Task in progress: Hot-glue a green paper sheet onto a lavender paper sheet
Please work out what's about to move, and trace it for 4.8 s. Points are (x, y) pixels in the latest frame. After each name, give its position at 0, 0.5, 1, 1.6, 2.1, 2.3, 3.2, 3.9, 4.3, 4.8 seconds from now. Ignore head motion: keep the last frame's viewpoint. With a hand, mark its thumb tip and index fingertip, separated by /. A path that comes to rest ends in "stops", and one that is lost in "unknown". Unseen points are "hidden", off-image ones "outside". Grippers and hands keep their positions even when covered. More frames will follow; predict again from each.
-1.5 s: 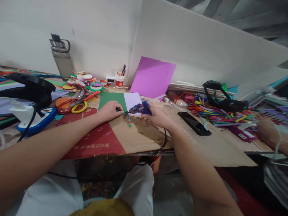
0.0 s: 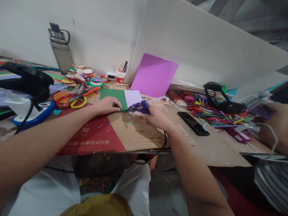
blue hot glue gun: (140, 107) (136, 108) (138, 108) (141, 108) (142, 108) (143, 107) (153, 108) (160, 109) stops
left hand: (121, 110)/(121, 110) (120, 109)/(121, 110) (120, 110)/(121, 110) (120, 110)/(122, 110) (120, 110)/(126, 112) (119, 110)/(127, 112) (119, 110)/(122, 109) (119, 111)/(123, 112) (118, 111)/(121, 109) (117, 112)/(120, 106)

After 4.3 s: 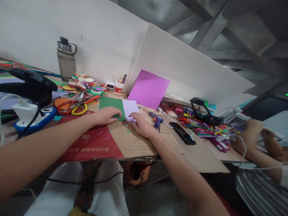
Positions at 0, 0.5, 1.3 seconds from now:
left hand: (118, 120)/(120, 118) (117, 121)/(119, 114) (113, 119)/(112, 109)
right hand: (132, 123)/(127, 117) (125, 127)/(121, 113) (118, 103)/(118, 92)

